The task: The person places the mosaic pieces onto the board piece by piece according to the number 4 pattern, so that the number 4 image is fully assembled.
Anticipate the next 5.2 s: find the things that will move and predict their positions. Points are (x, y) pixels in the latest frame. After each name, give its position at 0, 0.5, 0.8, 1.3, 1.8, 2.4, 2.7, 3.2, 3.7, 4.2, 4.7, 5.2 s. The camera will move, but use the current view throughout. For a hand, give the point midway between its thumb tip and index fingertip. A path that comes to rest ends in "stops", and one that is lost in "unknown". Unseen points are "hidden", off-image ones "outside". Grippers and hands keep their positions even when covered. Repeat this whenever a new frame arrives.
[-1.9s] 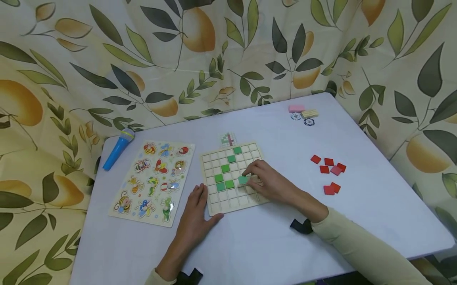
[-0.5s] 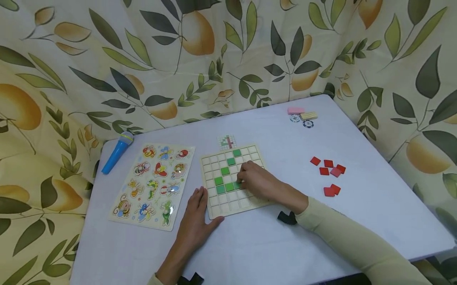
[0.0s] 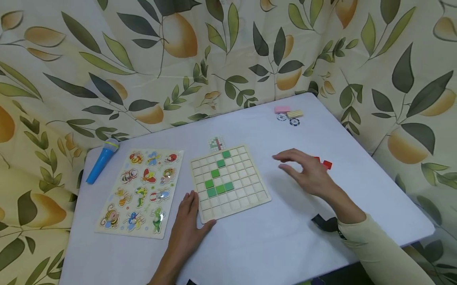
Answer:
red square tile: (327, 165) (327, 165) (327, 165) (328, 163) (330, 162) (307, 154) (286, 151) (244, 155) (231, 159) stops
right hand: (284, 163) (346, 156) (342, 163) (337, 165) (340, 161) (317, 156) (295, 153) (254, 156) (239, 159) (237, 163) (251, 147) (332, 157)

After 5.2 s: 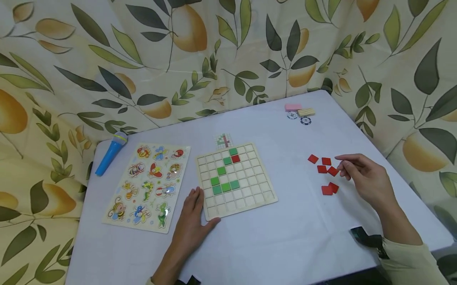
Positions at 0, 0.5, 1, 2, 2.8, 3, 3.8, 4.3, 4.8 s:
red square tile: (333, 188) (333, 188) (333, 185) (320, 170) (250, 166) (244, 166) (237, 167) stops
right hand: (345, 160) (341, 185) (341, 188) (329, 175) (261, 169) (253, 168) (248, 169) (314, 175) (335, 189)

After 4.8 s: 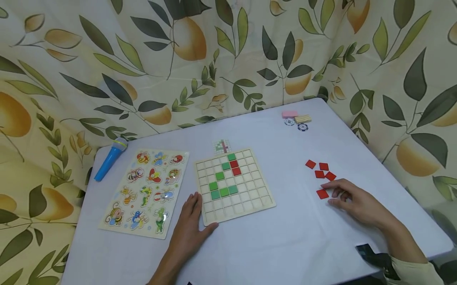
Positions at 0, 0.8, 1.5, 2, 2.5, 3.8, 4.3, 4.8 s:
red square tile: (322, 194) (322, 192) (286, 178) (245, 176) (237, 178) stops
right hand: (332, 193) (330, 194) (296, 181) (254, 180) (247, 180) (343, 166) (339, 176) (339, 175)

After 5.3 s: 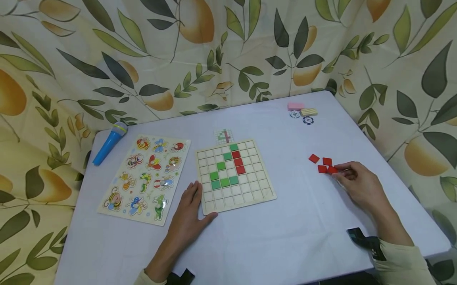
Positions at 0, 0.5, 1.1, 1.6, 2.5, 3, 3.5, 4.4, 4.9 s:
red square tile: (331, 169) (304, 171) (255, 176) (242, 178) stops
red square tile: (327, 162) (327, 162) (327, 162) (327, 162) (327, 162) (327, 162) (327, 162) (328, 160) (287, 169)
right hand: (342, 172) (316, 175) (263, 181) (253, 181) (269, 170) (341, 150) (337, 160) (335, 159) (298, 172)

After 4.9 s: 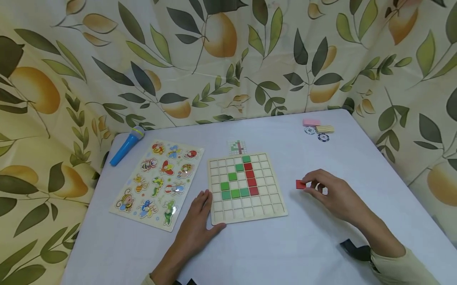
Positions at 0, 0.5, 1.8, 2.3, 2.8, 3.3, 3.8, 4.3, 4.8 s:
red square tile: (301, 184) (266, 197) (256, 201) stops
red square tile: (337, 188) (337, 188) (337, 188) (337, 188) (337, 188) (337, 188) (337, 189) (333, 186) (293, 200)
right hand: (311, 188) (276, 201) (265, 205) (270, 203) (341, 176) (347, 185) (348, 190) (342, 186) (302, 200)

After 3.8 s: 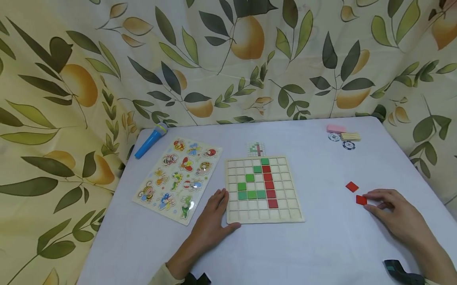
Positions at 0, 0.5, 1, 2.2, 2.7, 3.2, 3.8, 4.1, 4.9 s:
red square tile: (361, 200) (356, 196) (311, 206) (274, 214) stops
right hand: (373, 203) (367, 198) (321, 208) (284, 216) (283, 217) (305, 198) (378, 178) (370, 184) (365, 189)

